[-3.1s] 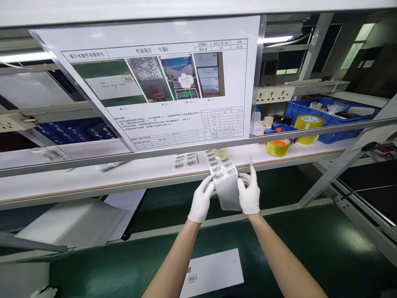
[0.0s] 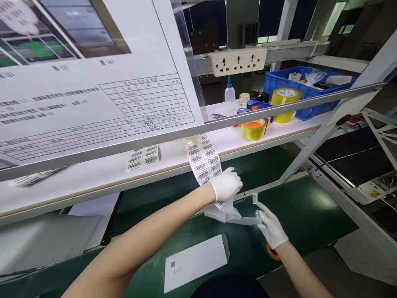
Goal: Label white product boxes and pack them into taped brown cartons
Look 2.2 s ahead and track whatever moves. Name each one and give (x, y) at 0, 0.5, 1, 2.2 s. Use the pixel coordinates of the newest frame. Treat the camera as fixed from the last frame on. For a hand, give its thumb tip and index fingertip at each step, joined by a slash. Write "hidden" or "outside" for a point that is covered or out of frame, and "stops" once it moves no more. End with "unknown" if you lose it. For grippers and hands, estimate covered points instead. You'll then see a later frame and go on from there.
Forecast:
small barcode label: (255, 198) (262, 168) hidden hidden
piece of label backing paper: (233, 216) (265, 194) (256, 167) (256, 167)
left hand: (239, 189)/(234, 191) (232, 189)/(238, 183) (225, 240)/(234, 228) (170, 263)/(165, 259)
right hand: (261, 213)/(259, 204) (263, 173)/(266, 169) (270, 158)/(274, 152) unknown

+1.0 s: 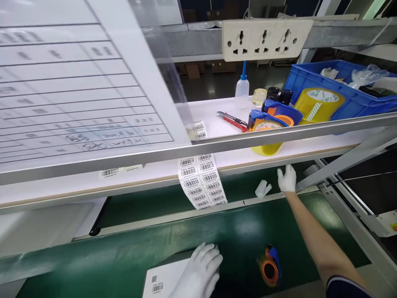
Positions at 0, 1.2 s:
white product box: (174, 278) (186, 275)
left hand: (213, 272)/(226, 258) (149, 279)/(146, 270)

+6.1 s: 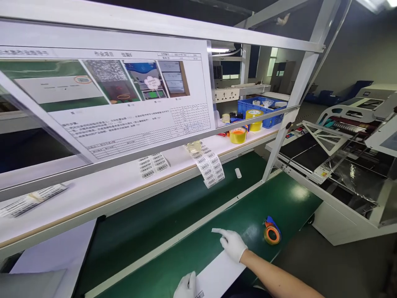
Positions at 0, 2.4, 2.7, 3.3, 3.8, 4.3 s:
small barcode label: (215, 230) (283, 198) (245, 224) (217, 227) (232, 226) (220, 238)
white product box: hidden hidden outside outside (149, 252) (149, 237)
left hand: (193, 275)/(195, 275) (234, 192)/(229, 192) (196, 251)/(193, 245) outside/(172, 277) (172, 272)/(160, 248) (193, 253)/(188, 234)
right hand: (225, 239)/(216, 230) (290, 195)/(285, 200) (251, 215)/(249, 223) (223, 226)/(222, 227) (238, 224)/(238, 227) (223, 236)/(227, 238)

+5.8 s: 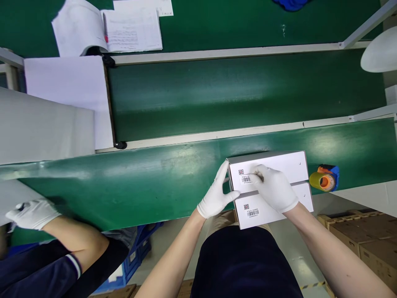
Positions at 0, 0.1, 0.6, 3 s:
small barcode label: (246, 179) (247, 179) (246, 178) outside
white product box: (274, 206) (274, 206) (274, 206) outside
right hand: (254, 176)/(251, 175) (255, 175)/(251, 175) (252, 171)/(262, 159) outside

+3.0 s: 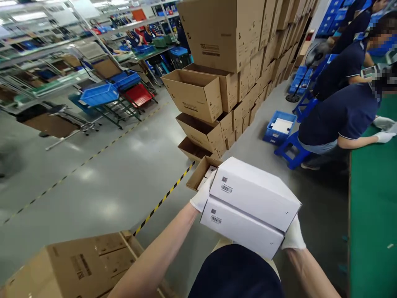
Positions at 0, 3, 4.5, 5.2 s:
white product box: (242, 229) (245, 189) hidden hidden
white product box: (256, 194) (250, 177) hidden hidden
brown carton: (202, 173) (234, 178) (233, 190) hidden
left hand: (221, 174)/(228, 178) (238, 192)/(238, 193) (219, 184)/(219, 180) unknown
right hand: (284, 200)/(273, 200) (267, 203)/(268, 207) (249, 190)/(258, 184) unknown

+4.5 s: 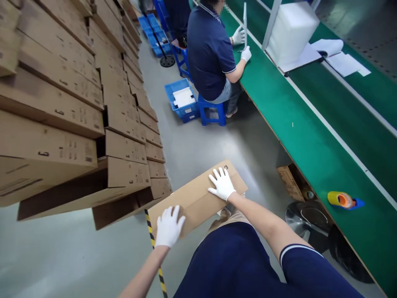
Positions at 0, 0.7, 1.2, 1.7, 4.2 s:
brown carton: (197, 201) hidden hidden (198, 201) (186, 209)
blue and orange tape dispenser: (343, 200) (343, 200) (302, 171) hidden hidden

